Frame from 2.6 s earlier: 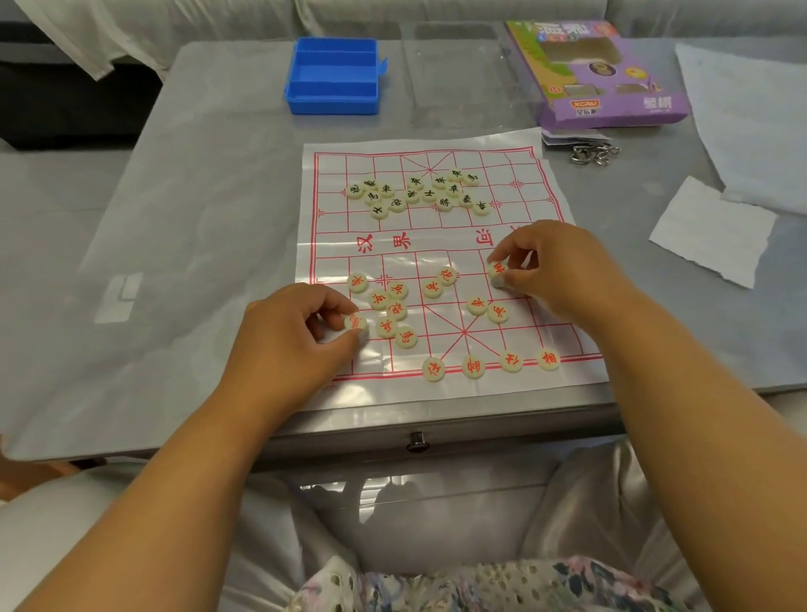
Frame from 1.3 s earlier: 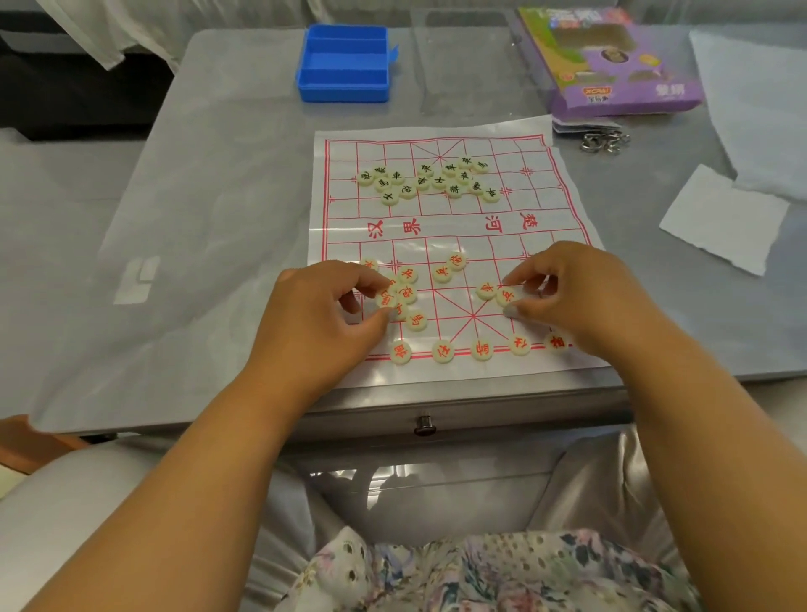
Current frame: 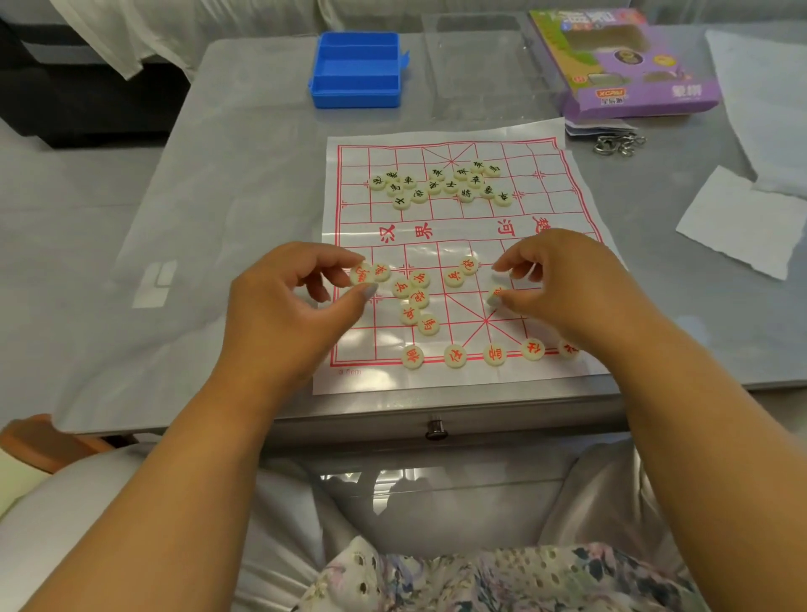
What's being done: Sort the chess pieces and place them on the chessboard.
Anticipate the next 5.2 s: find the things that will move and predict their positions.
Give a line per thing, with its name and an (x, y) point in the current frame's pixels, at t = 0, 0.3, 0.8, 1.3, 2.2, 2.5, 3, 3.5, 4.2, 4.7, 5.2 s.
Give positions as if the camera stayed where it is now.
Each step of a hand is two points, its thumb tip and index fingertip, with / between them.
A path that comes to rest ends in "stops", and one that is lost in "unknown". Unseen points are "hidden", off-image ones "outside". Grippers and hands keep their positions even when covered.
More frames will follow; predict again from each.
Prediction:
red horse chess piece: (362, 275) (363, 278) (353, 274) (369, 265) (376, 362) stops
red horse chess piece: (429, 326) (429, 326) (429, 326) (429, 326) (429, 326) (429, 326) (429, 326) (555, 279) (610, 345) hidden hidden
red chariot chess piece: (381, 271) (381, 271) (381, 271) (381, 271) (381, 271) (381, 271) (381, 271) (381, 271) (381, 271) (381, 271) (371, 255)
left hand: (376, 281)/(363, 253) (377, 280)/(363, 254) (364, 272)/(348, 255) (370, 255)/(370, 248) (387, 354)/(388, 319) (373, 294)/(372, 278) (383, 306)/(382, 290) (387, 297)/(385, 278) (372, 280)/(367, 265) (358, 270)/(350, 255) (343, 246)/(353, 249)
right hand: (483, 291)/(488, 261) (453, 280)/(455, 252) (422, 277)/(418, 251) (374, 270)/(358, 248) (523, 235)/(517, 221) (501, 253)/(491, 236) (445, 313)/(442, 296) (541, 282)/(547, 265) (597, 336)/(599, 313) (437, 249)/(432, 242) (360, 254)/(358, 241)

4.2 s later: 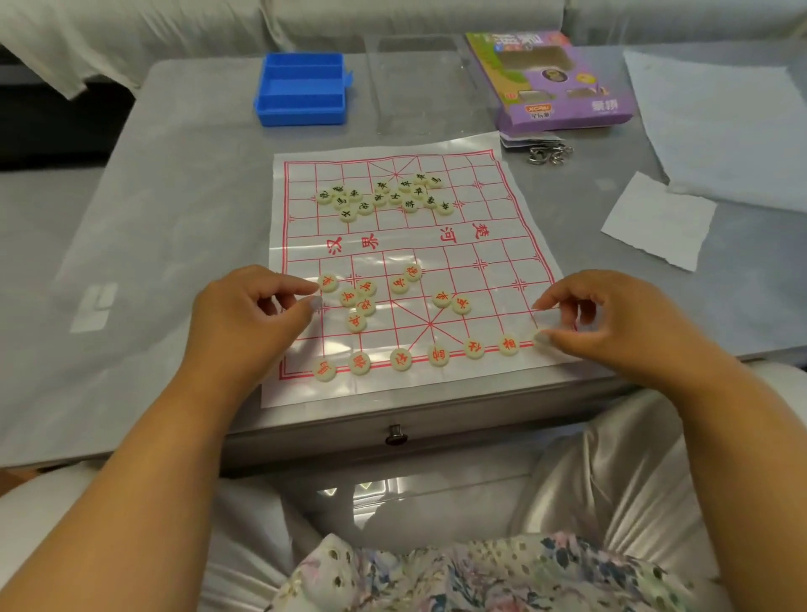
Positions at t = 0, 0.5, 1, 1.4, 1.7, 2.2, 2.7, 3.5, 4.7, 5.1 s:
red chariot chess piece: (329, 283) (329, 283) (315, 267) (306, 263) (311, 270) (305, 270) (309, 272) (287, 323) (284, 366) (289, 375)
red chariot chess piece: (441, 299) (441, 299) (441, 299) (441, 299) (441, 299) (441, 299) (441, 299) (432, 278) (501, 274) (582, 321)
left hand: (317, 291)/(313, 277) (304, 282)/(297, 268) (287, 260)/(298, 262) (296, 257)/(307, 241) (319, 277)/(317, 250) (315, 279)/(313, 252) (323, 276)/(315, 255) (298, 330)/(293, 296) (294, 375)/(292, 343) (292, 385)/(297, 348)
right hand: (531, 332)/(532, 311) (380, 258)/(376, 252) (304, 266)/(303, 254) (345, 233)/(335, 196) (461, 273)/(451, 256) (446, 292)/(443, 267) (431, 300)/(431, 281) (423, 291)/(426, 262) (489, 289)/(498, 258) (576, 334)/(577, 314)

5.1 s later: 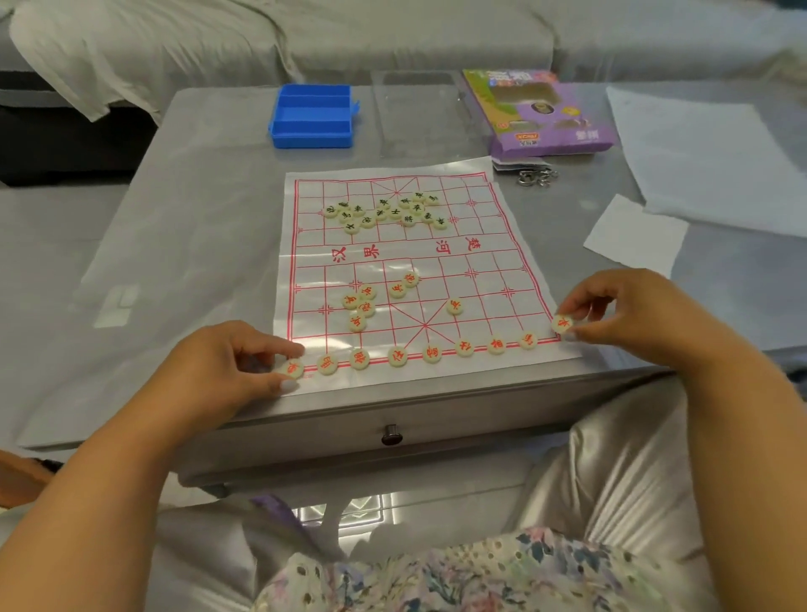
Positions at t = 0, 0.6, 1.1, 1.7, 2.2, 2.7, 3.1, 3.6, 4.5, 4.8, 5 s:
red chariot chess piece: (562, 323) (553, 339) stops
red soldier chess piece: (455, 307) (455, 307) (469, 288) (528, 264) (524, 266) stops
red cannon chess piece: (411, 279) (411, 279) (411, 279) (411, 279) (411, 279) (411, 279) (410, 281) (479, 257) (501, 283) (508, 291) (508, 291)
red soldier chess piece: (397, 290) (397, 290) (397, 290) (397, 290) (397, 290) (397, 290) (397, 290) (397, 290) (397, 290) (399, 289) (472, 256)
left hand: (297, 378)/(302, 345) (303, 320)/(300, 308) (316, 284)/(316, 282) (309, 281)/(314, 286) (311, 282)/(315, 291) stops
right hand: (557, 335)/(557, 317) (514, 318)/(515, 299) (463, 288)/(466, 277) (516, 265)/(521, 254) (476, 248)/(482, 230) (404, 286)/(404, 259) (400, 285)/(401, 266) (469, 262)/(470, 246) (410, 289)/(407, 267) (391, 289)/(391, 273) (462, 260)/(465, 244)

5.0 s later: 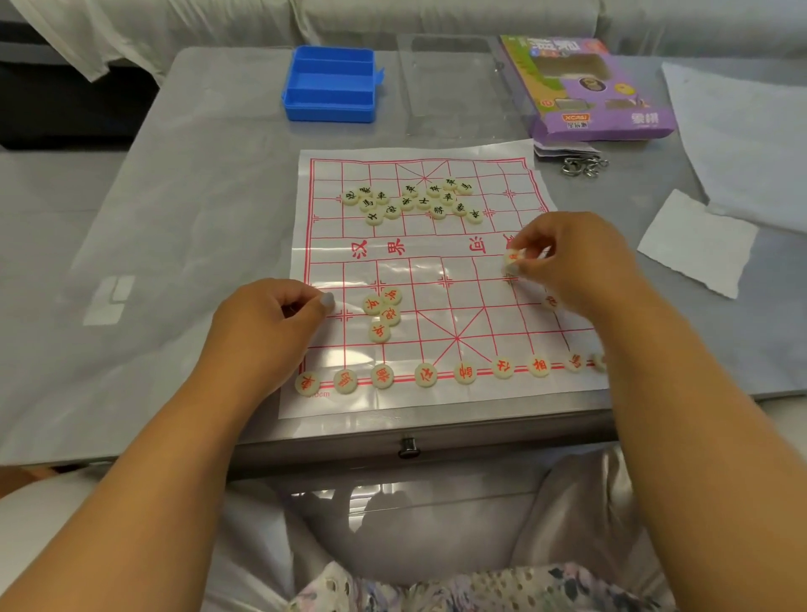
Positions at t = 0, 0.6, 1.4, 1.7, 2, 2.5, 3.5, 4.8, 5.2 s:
red soldier chess piece: (513, 259) hidden hidden hidden hidden hidden (507, 277) stops
red soldier chess piece: (391, 295) (391, 295) (451, 273) hidden hidden hidden hidden hidden (445, 278)
red soldier chess piece: (373, 304) (373, 304) (373, 304) (373, 304) (373, 304) (379, 283) hidden hidden (380, 282)
red soldier chess piece: (380, 332) (380, 332) (380, 332) (380, 332) (380, 332) (380, 332) (308, 291) stops
left hand: (331, 288)/(335, 294) (331, 287)/(334, 293) (332, 287)/(336, 297) (332, 288)/(335, 298) (325, 284)/(330, 294) (326, 285)/(331, 295) (257, 268)/(274, 282) (299, 271)/(292, 267) (287, 253)/(300, 261)
right hand: (501, 263)/(504, 244) (443, 278)/(439, 248) (443, 280)/(441, 260) (424, 280)/(417, 254) (380, 298)/(345, 298) (374, 294)/(365, 275) (290, 297)/(289, 273) (334, 307)/(332, 274) (454, 247)/(458, 243)

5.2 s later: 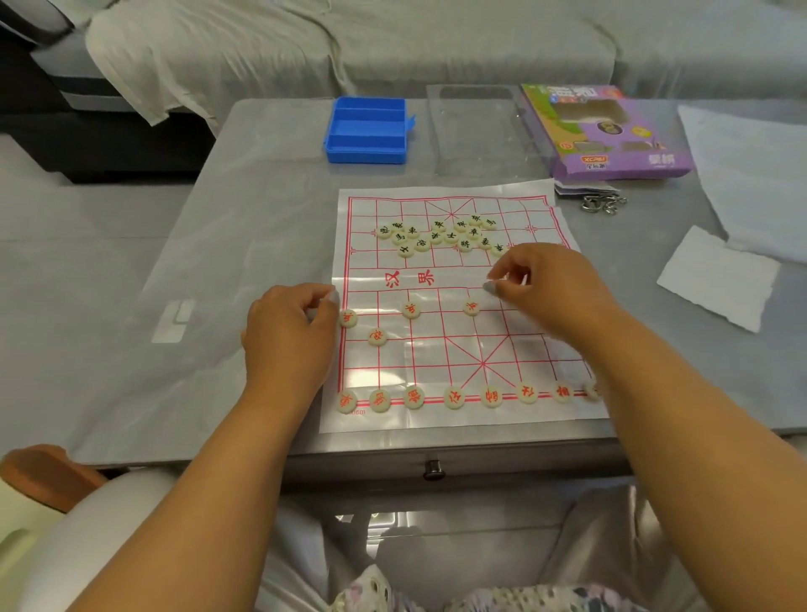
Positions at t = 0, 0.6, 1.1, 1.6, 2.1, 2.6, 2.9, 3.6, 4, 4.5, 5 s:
black general chess piece: (464, 245) (464, 245) (464, 245) (464, 245) (465, 219) (448, 198) stops
black advisor chess piece: (451, 237) (451, 237) (451, 237) (451, 237) (451, 237) (451, 237) (451, 237) (451, 237) (483, 196) (473, 196) (473, 196)
left hand: (331, 282)/(340, 289) (373, 250)/(380, 243) (378, 231)/(378, 236) (367, 220)/(373, 239) (371, 223)/(374, 245) stops
right hand: (480, 279)/(484, 275) (504, 239)/(508, 239) (496, 263)/(500, 244) (476, 253)/(483, 232) (459, 225)/(465, 215) (441, 201)/(449, 196) (453, 193)/(458, 180) (444, 241)/(444, 229) (475, 199)/(483, 192) (464, 197)/(474, 186) (447, 199)/(447, 194)

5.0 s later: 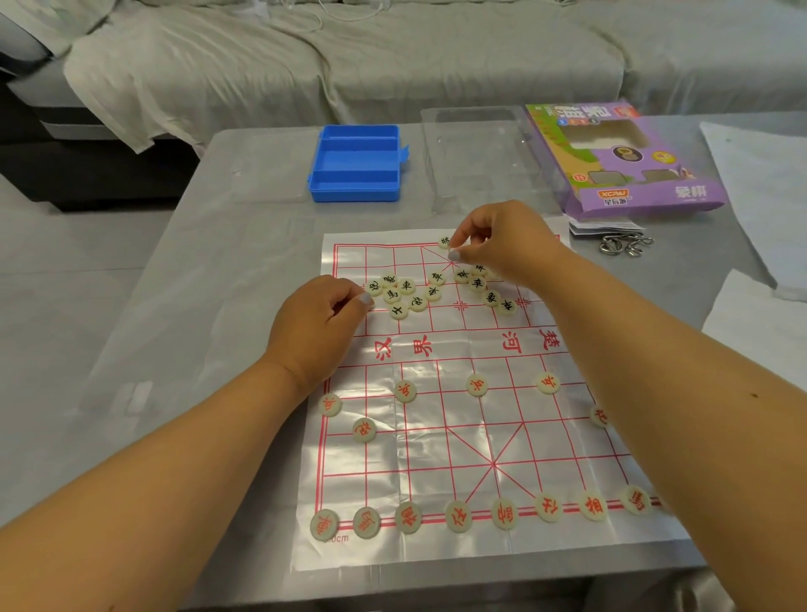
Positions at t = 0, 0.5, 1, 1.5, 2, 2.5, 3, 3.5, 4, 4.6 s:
black advisor chess piece: (398, 310) (398, 310) (407, 273) (417, 245) (417, 245) (417, 245) (417, 245) (417, 245) (417, 245) hidden
black elephant chess piece: (492, 298) (492, 298) (492, 298) (492, 298) (492, 298) (492, 298) (491, 298) (518, 242) (505, 236) (501, 238)
left hand: (361, 287)/(368, 299) (353, 280)/(368, 300) (353, 275)/(366, 299) (351, 278)/(364, 300) (350, 275)/(368, 298) (371, 302)/(370, 300) (370, 289)/(362, 274) (403, 303)/(381, 257) (387, 277)/(376, 253) (407, 312)/(376, 254)
right hand: (446, 249)/(446, 241) (437, 272)/(435, 266) (400, 274)/(406, 259) (405, 244)/(412, 234) (456, 225)/(456, 219) (494, 271)/(494, 259) (478, 300)/(490, 283) (510, 246)/(518, 237) (499, 243)/(503, 231) (395, 276)/(392, 261)

